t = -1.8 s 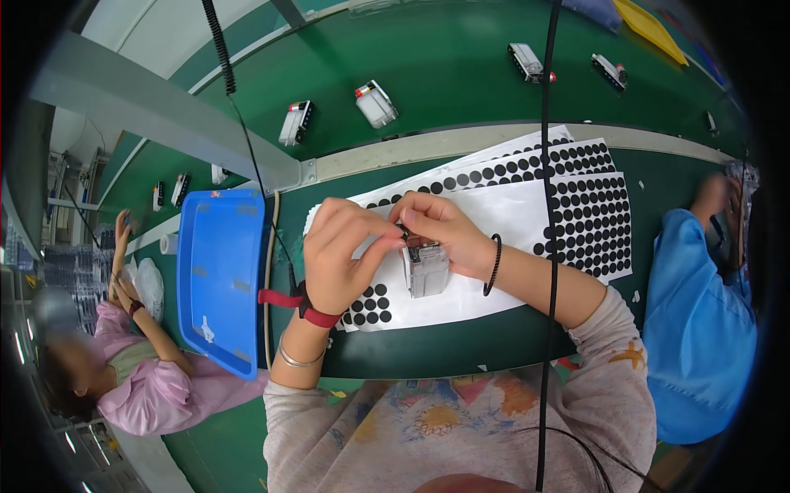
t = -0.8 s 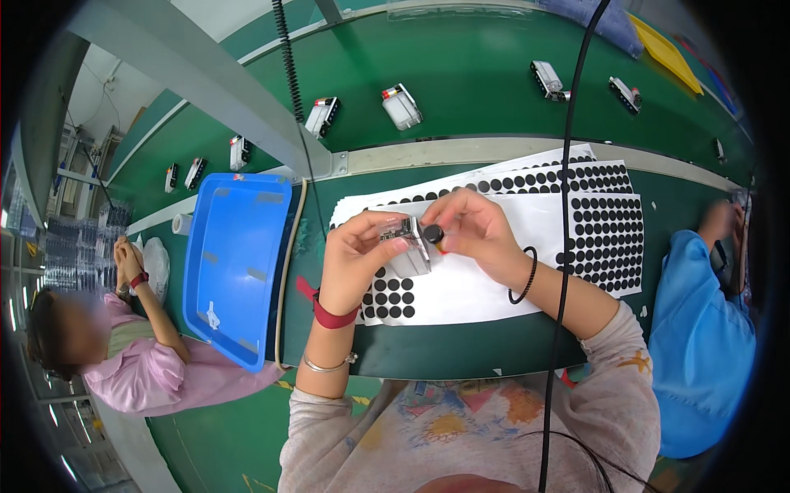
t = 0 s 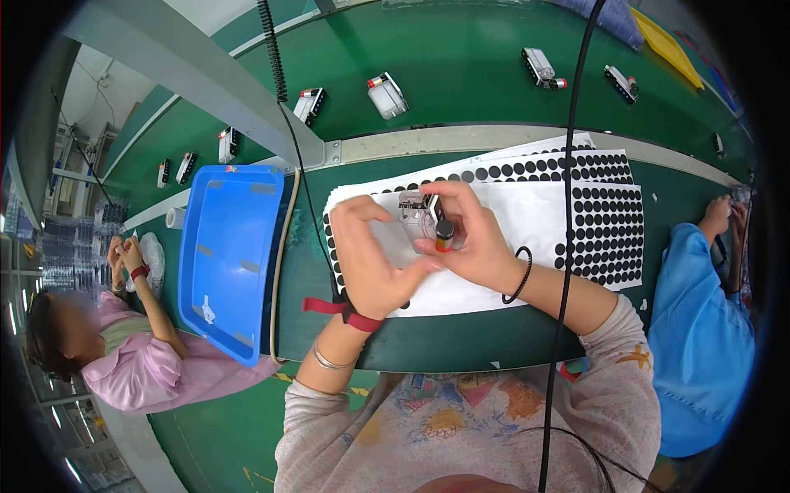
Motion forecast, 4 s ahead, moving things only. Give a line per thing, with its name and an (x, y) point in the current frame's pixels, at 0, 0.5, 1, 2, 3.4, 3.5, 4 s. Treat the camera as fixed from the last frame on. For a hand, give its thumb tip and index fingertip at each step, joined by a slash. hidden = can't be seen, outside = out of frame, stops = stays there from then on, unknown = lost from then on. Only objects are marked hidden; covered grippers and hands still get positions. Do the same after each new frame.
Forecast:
clear plastic device with red-capped battery: (422, 219) (408, 237) (412, 227) (426, 226) (418, 213) (422, 208) (451, 205)
left hand: (438, 246)/(392, 214) (404, 223)/(393, 211) (407, 222)/(392, 197) (424, 222)/(413, 185) (390, 228)/(382, 196) (371, 228)/(358, 192) (204, 297)/(206, 297)
right hand: (420, 246)/(421, 190) (421, 254)/(406, 196) (423, 239)/(420, 192) (432, 234)/(424, 189) (430, 208)/(424, 170) (437, 200)/(428, 166) (458, 169)/(435, 162)

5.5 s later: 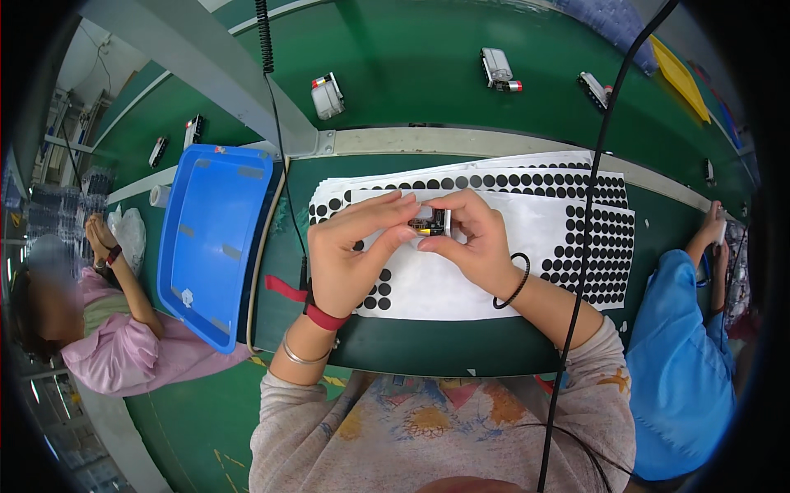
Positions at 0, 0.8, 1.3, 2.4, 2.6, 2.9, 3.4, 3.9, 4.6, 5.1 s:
clear plastic device with red-capped battery: (431, 226) (430, 240) (457, 250) (451, 212) (509, 104) (504, 102) (496, 99) stops
clear plastic device with red-capped battery: (497, 69) (497, 69) (497, 69) (497, 69) (497, 69) (497, 69) (457, 67) (388, 286) (420, 277) (426, 281)
left hand: (410, 233)/(413, 211) (416, 249)/(417, 211) (424, 260)/(429, 227) (424, 264)/(416, 186) (382, 287)/(397, 228) (383, 290)/(388, 271) (388, 278)/(386, 266) (378, 285)/(372, 274) (400, 248)/(390, 240) (405, 239)/(392, 233)
right hand: (417, 247)/(429, 209) (439, 205)/(421, 191) (460, 198)/(424, 211) (468, 140)/(444, 150) (512, 67)/(509, 71) (486, 75)/(499, 61) (491, 70)/(496, 56) (462, 187)/(429, 192) (418, 219)/(396, 227) (420, 222)/(397, 225)

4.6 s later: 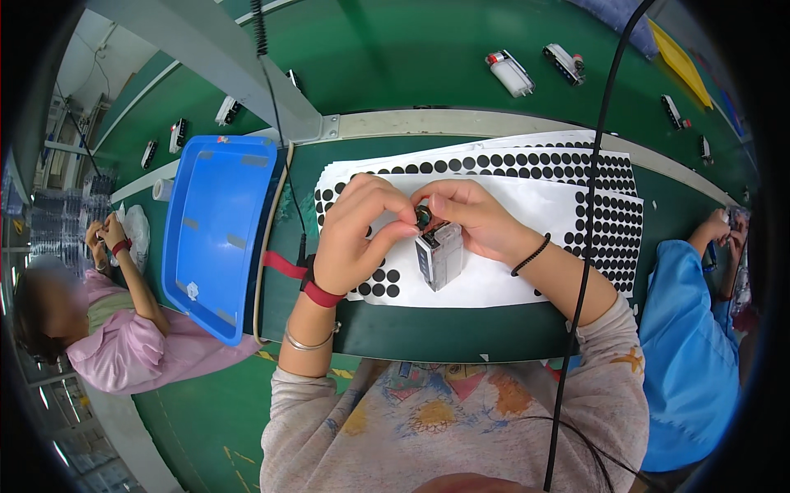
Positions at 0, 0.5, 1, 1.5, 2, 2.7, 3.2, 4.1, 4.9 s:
clear plastic device with red-capped battery: (439, 251) (441, 256) (439, 261) (415, 196) (410, 221) (411, 229) (417, 214) (414, 214) (420, 202)
left hand: (414, 227)/(404, 219) (420, 219)/(406, 212) (416, 225)/(395, 185) (418, 216)/(397, 174) (408, 224)/(408, 174) (411, 232)/(412, 177) (420, 215)/(393, 201) (420, 216)/(412, 193) (411, 203)/(396, 183)
right hand: (432, 198)/(410, 207) (434, 200)/(411, 204) (432, 215)/(413, 214) (453, 180)/(436, 167) (423, 246)/(405, 181) (420, 253)/(407, 207) (417, 227)/(423, 179) (422, 229)/(415, 176) (421, 228)/(416, 177)

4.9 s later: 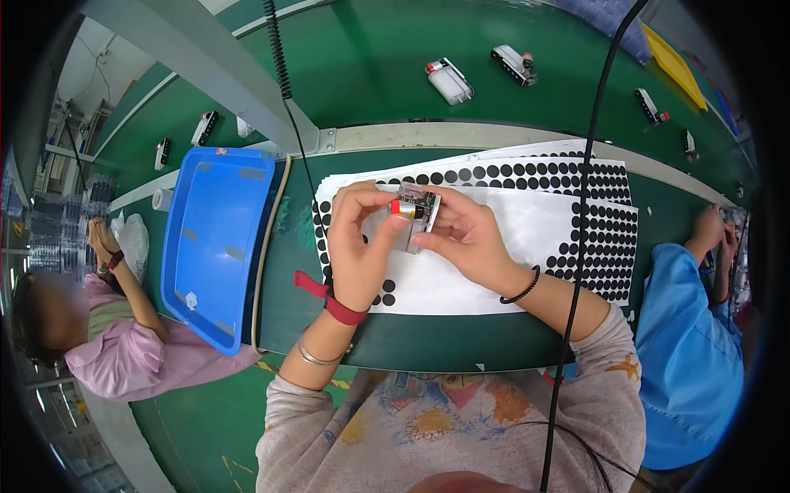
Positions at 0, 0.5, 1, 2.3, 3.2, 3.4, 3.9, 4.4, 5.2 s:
clear plastic device with red-capped battery: (413, 216) (414, 212) (423, 221) hidden (553, 91) stops
clear plastic device with red-capped battery: (513, 65) (513, 65) (513, 65) (513, 65) (442, 268) (453, 265) (462, 270) (465, 273) (449, 248)
left hand: (405, 216)/(390, 196) (403, 220)/(390, 202) (414, 223)/(399, 209) (447, 250)/(431, 248) (390, 238)/(381, 238) (372, 253)/(369, 242) (355, 261)/(363, 249) (433, 235)/(427, 222) (430, 208)/(401, 172)
right hand: (416, 240)/(411, 190) (415, 238)/(410, 187) (422, 237)/(421, 197) (524, 65)/(510, 41) (452, 187)/(428, 214) (453, 181)/(432, 213) (454, 181)/(436, 215) (449, 185)/(430, 203) (459, 189)/(443, 195)

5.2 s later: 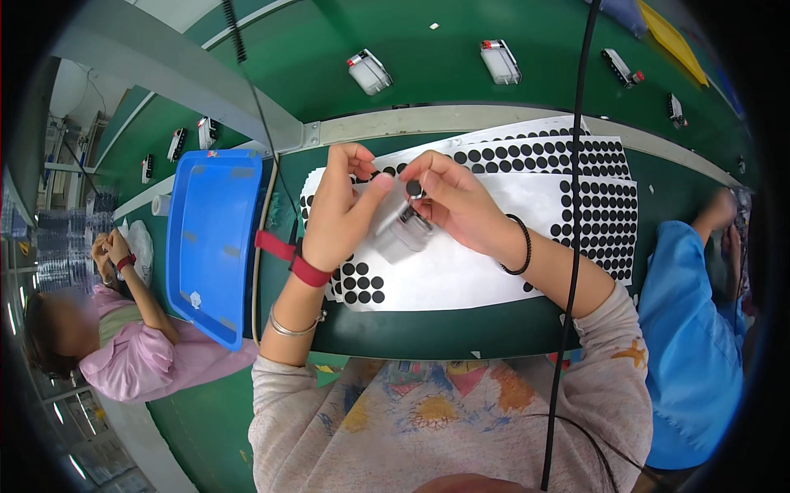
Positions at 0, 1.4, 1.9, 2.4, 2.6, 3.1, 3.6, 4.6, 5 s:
clear plastic device with red-capped battery: (404, 232) (407, 210) (397, 204) (407, 197) (400, 206) (414, 215) (427, 213) (409, 208) (405, 223)
left hand: (398, 194)/(369, 161) (404, 220)/(377, 204) (381, 204)/(365, 186) (389, 203)/(382, 192) (387, 205)/(379, 186) (404, 218)/(392, 187) (194, 291)/(192, 288) (378, 200)/(357, 198) (392, 223)/(363, 203)
right hand: (423, 173)/(409, 181) (402, 225)/(403, 172) (404, 217)/(401, 167) (402, 218)/(407, 161) (401, 223)/(396, 173) (413, 221)/(403, 188) (424, 193)/(411, 177) (403, 216)/(400, 180) (397, 243)/(398, 204)

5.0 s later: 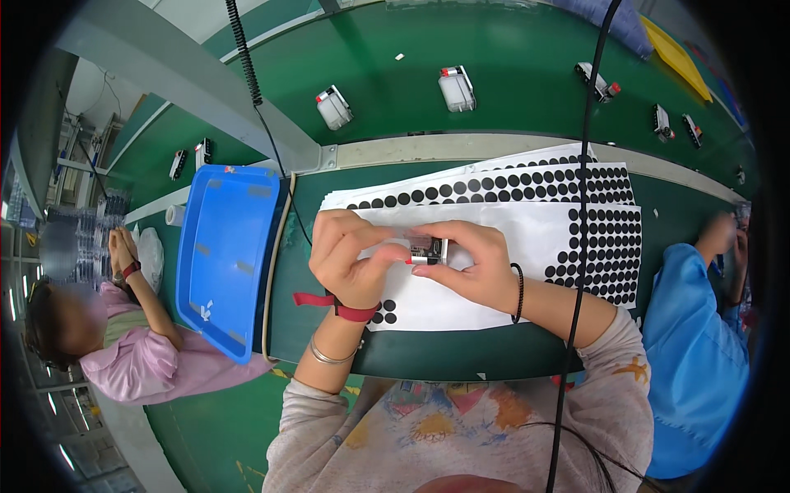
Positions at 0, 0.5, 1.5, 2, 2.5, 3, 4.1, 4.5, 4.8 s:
clear plastic device with red-capped battery: (426, 250) (434, 254) (449, 258) (457, 261) (460, 266) (462, 268) (453, 267) (478, 99) (476, 98)
left hand: (416, 252)/(387, 230) (412, 244)/(413, 231) (433, 249)/(422, 233) (439, 253)/(421, 239) (443, 261)/(431, 249) (441, 261)/(433, 249) (437, 255)/(423, 225) (419, 296)/(418, 254) (407, 306)/(398, 301)
right hand: (418, 271)/(420, 233) (421, 273)/(428, 239) (454, 217)/(413, 208) (457, 222)/(417, 220) (459, 231)/(427, 227) (458, 231)/(436, 227) (452, 215)/(429, 210) (475, 78)/(489, 70) (564, 72)/(573, 62)

